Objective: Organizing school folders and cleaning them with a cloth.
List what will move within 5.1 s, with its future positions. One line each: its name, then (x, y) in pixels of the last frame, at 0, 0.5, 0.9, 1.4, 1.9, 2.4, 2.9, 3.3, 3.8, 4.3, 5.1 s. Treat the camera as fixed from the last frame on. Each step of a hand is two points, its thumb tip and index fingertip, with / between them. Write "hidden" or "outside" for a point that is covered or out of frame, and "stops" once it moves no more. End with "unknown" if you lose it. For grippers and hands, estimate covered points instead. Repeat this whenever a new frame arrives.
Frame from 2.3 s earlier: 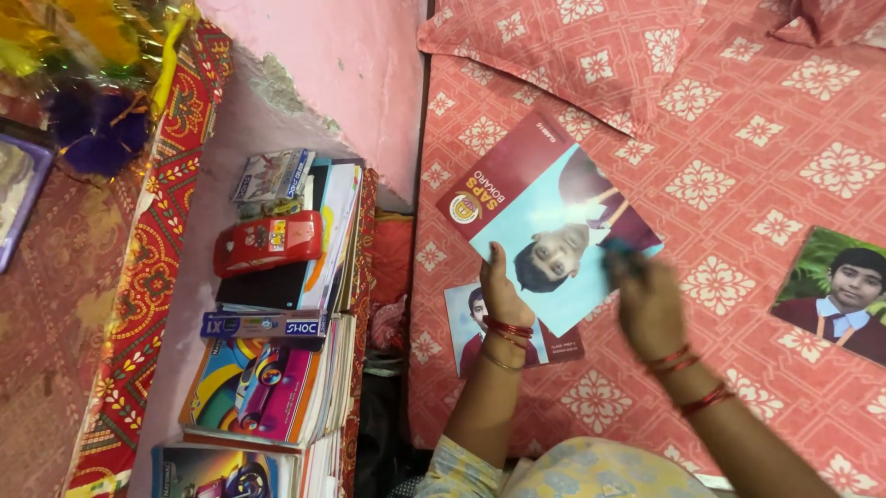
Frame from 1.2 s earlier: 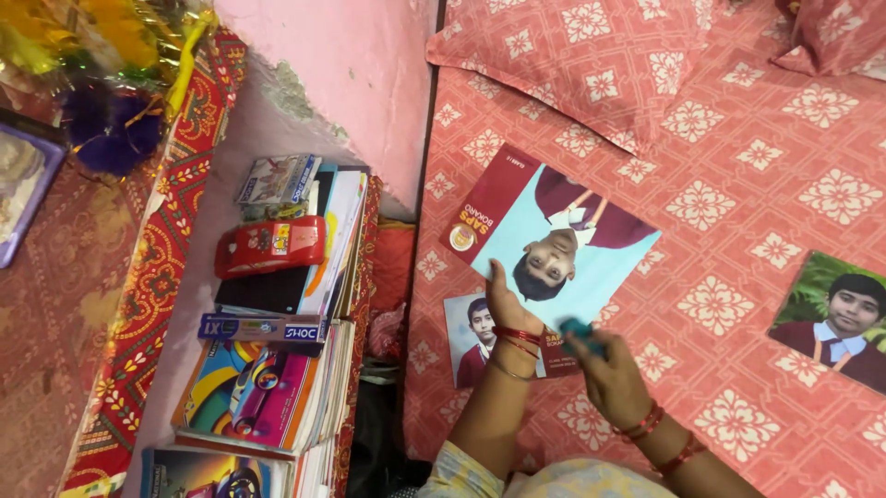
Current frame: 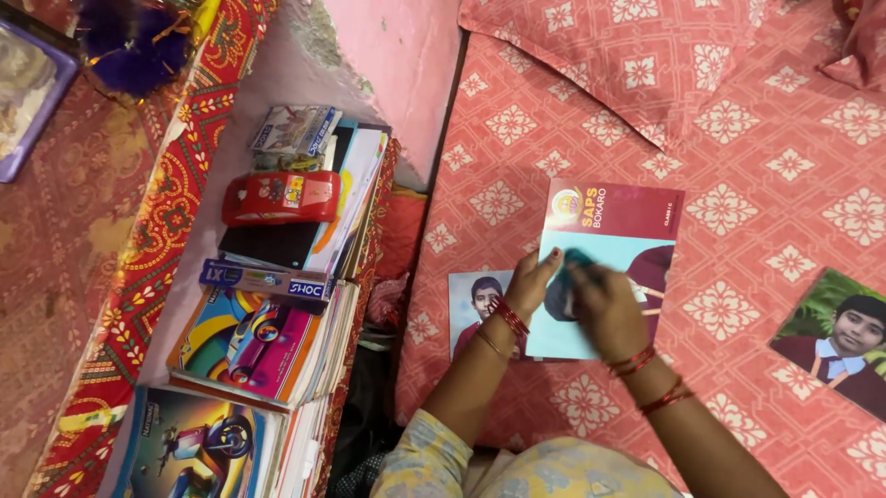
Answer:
maroon school folder with large boy portrait and campus photo: (604, 271) (589, 311) (669, 284) (625, 301) (610, 320) (607, 323) (606, 323) (602, 325) (608, 313) (610, 317) (609, 322)
teal cleaning cloth: (576, 266) (674, 296) (743, 306) (630, 380) (585, 344) (639, 283) (638, 266) (654, 267) (580, 316) (628, 346) (641, 300)
left hand: (558, 251)/(567, 257) (590, 276)/(568, 280) (601, 229)/(587, 204) (600, 305)/(605, 290) (570, 303)/(581, 307) (585, 334)/(589, 311) (582, 332)/(586, 308) (577, 330)/(579, 306) (555, 286)/(578, 283) (577, 310)/(586, 306) (581, 312)/(590, 311)
right hand: (578, 298)/(564, 269) (676, 289)/(665, 275) (751, 302)/(755, 297) (645, 396)/(633, 380) (593, 352)/(589, 331) (636, 278)/(631, 280) (636, 259)/(628, 269) (652, 279)/(655, 258) (581, 329)/(572, 324) (624, 361)/(621, 341) (642, 305)/(637, 297)

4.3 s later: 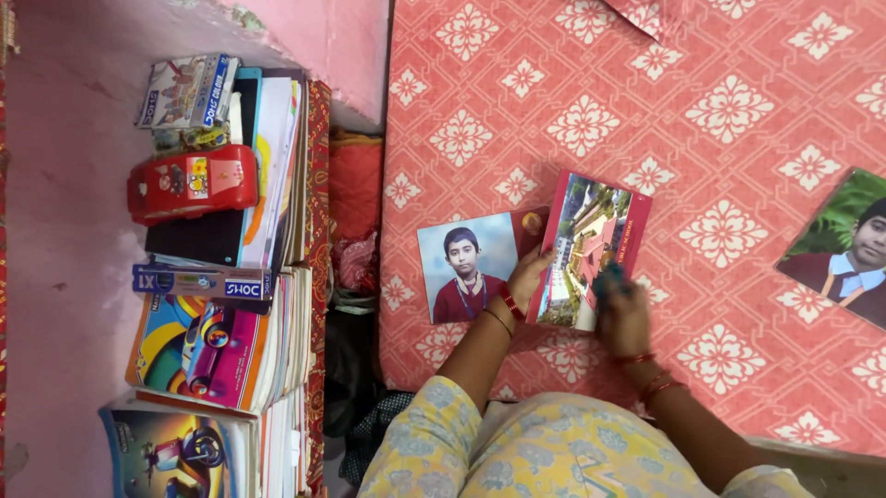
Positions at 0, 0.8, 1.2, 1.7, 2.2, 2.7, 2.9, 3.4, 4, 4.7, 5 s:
maroon school folder with large boy portrait and campus photo: (588, 255) (590, 258) (590, 258) (582, 245) (617, 263) (620, 240) (615, 243) (620, 254) stops
teal cleaning cloth: (609, 284) (616, 239) (573, 211) (679, 237) (708, 310) (720, 276) (756, 271) (659, 271) (611, 273) (647, 207) (580, 210)
left hand: (552, 251)/(563, 244) (557, 253)/(569, 248) (563, 261)/(567, 246) (553, 241)/(563, 228) (540, 242)/(539, 231) (544, 244)/(542, 233) (545, 241)/(543, 228) (553, 245)/(554, 233) (544, 238)/(566, 233) stops
right hand: (606, 300)/(602, 279) (619, 244)/(612, 236) (582, 230)/(575, 203) (666, 223)/(674, 194) (692, 283)/(689, 284) (732, 262)/(752, 252) (778, 261)/(799, 251) (648, 293)/(661, 269) (613, 281)/(614, 271) (638, 217)/(649, 195) (581, 226)/(573, 208)

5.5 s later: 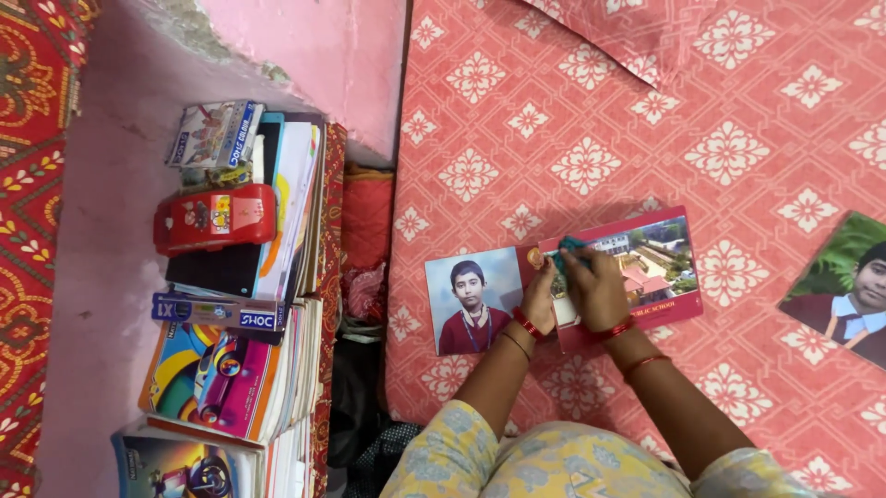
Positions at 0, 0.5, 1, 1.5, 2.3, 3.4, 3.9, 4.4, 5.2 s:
maroon school folder with large boy portrait and campus photo: (620, 278) (632, 260) (604, 212) (594, 216) (574, 221) (640, 297) (627, 279) (627, 265) (587, 202)
teal cleaning cloth: (568, 253) (568, 245) (567, 276) (588, 296) (621, 271) hidden (628, 236) (686, 204) (566, 293)
left hand: (549, 260)/(574, 254) (552, 251)/(579, 243) (514, 233)/(553, 217) (493, 235)/(529, 212) (522, 238)/(535, 236) (542, 267)/(554, 262) (569, 265)/(577, 254) (556, 261)/(568, 266) (500, 231)/(512, 226)
right hand: (572, 266)/(566, 246) (582, 266)/(576, 238) (573, 292)/(564, 273) (588, 307)/(586, 292) (628, 270)/(627, 253) (758, 249)/(742, 241) (644, 244)/(652, 214) (684, 223)/(682, 190) (557, 307)/(536, 287)

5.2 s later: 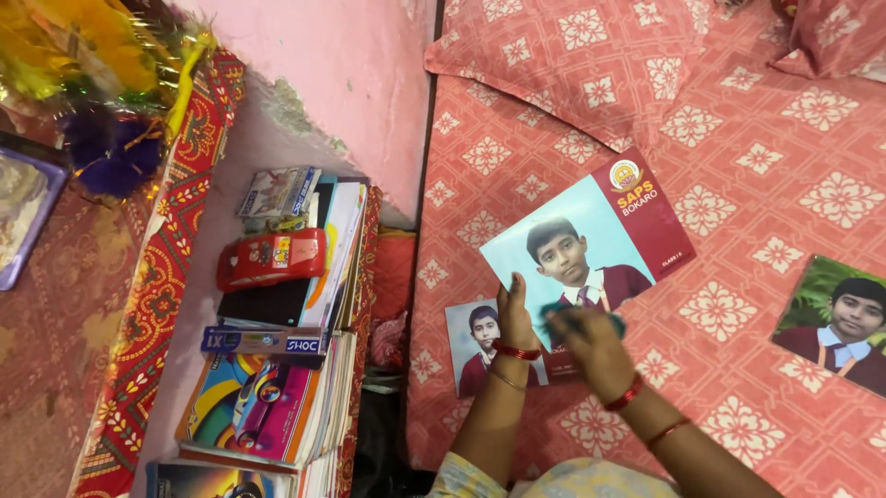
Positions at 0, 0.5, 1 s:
maroon school folder with large boy portrait and campus photo: (587, 250) (615, 273) (619, 277)
teal cleaning cloth: (574, 322) (574, 265) (566, 258)
left hand: (513, 275)/(523, 272) (542, 287)/(551, 282) (545, 291)/(555, 279)
right hand: (567, 336)/(549, 316) (575, 282)/(561, 258) (563, 270)/(547, 246)

